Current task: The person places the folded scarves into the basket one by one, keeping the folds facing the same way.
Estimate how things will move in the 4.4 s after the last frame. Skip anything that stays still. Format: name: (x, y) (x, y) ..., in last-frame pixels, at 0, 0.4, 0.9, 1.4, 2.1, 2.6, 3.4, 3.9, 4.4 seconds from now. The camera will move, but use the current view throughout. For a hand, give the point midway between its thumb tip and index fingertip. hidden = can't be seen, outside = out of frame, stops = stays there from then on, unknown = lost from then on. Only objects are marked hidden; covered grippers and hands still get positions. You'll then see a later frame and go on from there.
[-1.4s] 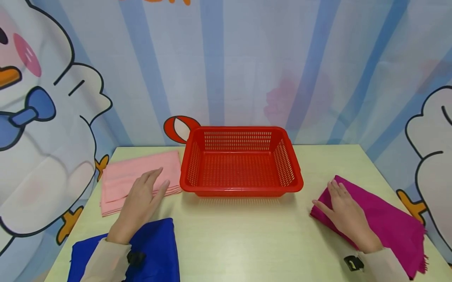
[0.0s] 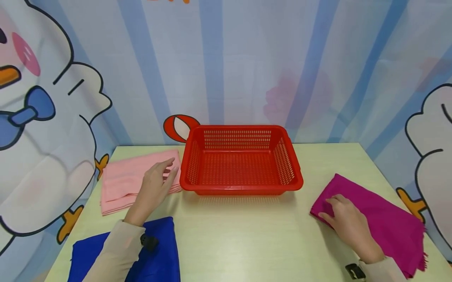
left hand: (180, 161) (181, 160) (183, 158) (183, 156) (186, 157) stops

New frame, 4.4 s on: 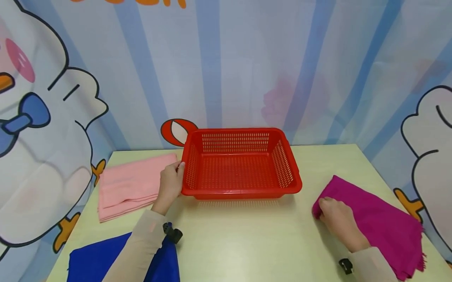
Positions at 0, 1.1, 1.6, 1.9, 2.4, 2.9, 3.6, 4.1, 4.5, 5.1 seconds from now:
magenta folded scarf: (374, 223) (373, 224) (371, 225) (369, 226) (368, 225) (367, 227) stops
right hand: (315, 208) (314, 212) (314, 216) (313, 219) (312, 221) (312, 223) (312, 224) (312, 226) stops

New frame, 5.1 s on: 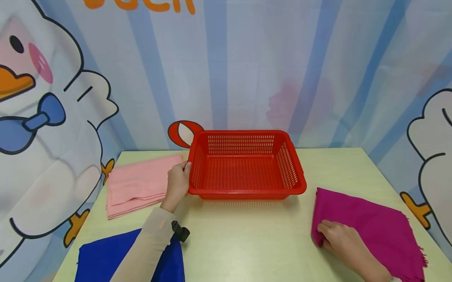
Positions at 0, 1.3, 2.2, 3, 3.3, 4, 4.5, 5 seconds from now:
magenta folded scarf: (369, 230) (367, 232) (365, 234) (364, 236) (364, 236) (360, 237) (356, 239) (352, 240)
right hand: (315, 231) (314, 240) (313, 246) (314, 251) (314, 250) (310, 252) (306, 252) (303, 254)

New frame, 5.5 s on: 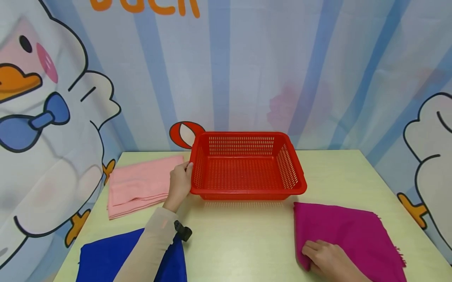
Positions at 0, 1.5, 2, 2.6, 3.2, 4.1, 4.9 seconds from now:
magenta folded scarf: (347, 241) (337, 243) (334, 243) (329, 244) (325, 245) (316, 246) (309, 246)
right hand: (298, 255) (287, 260) (285, 258) (281, 258) (274, 264) (261, 269) (258, 266)

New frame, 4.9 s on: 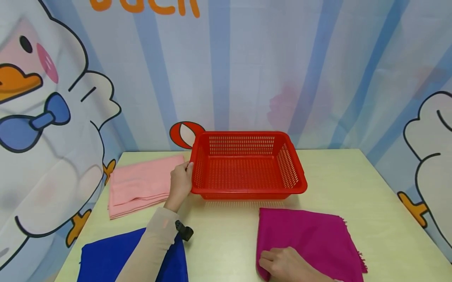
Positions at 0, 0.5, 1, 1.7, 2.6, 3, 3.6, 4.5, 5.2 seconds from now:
magenta folded scarf: (309, 245) (308, 245) (302, 245) (295, 246) (287, 248) (282, 249) (276, 250) (267, 252) (263, 254)
right hand: (259, 266) (256, 267) (253, 268) (243, 272) (237, 279) (234, 278) (229, 281) outside outside

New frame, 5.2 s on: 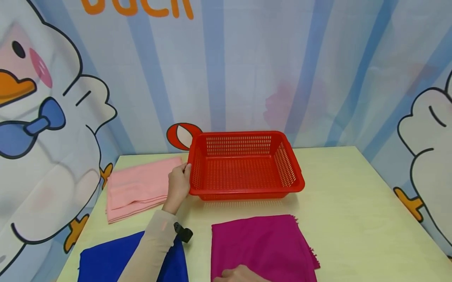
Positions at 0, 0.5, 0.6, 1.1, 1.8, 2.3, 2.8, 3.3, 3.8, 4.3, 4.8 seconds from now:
left hand: (194, 162) (194, 162) (194, 162) (194, 162) (192, 165) (187, 171) (184, 179) (190, 188) (198, 203) (205, 217) (210, 226)
right hand: outside outside outside outside outside (235, 267) (260, 234) (279, 217) (291, 220) (291, 227) (288, 228)

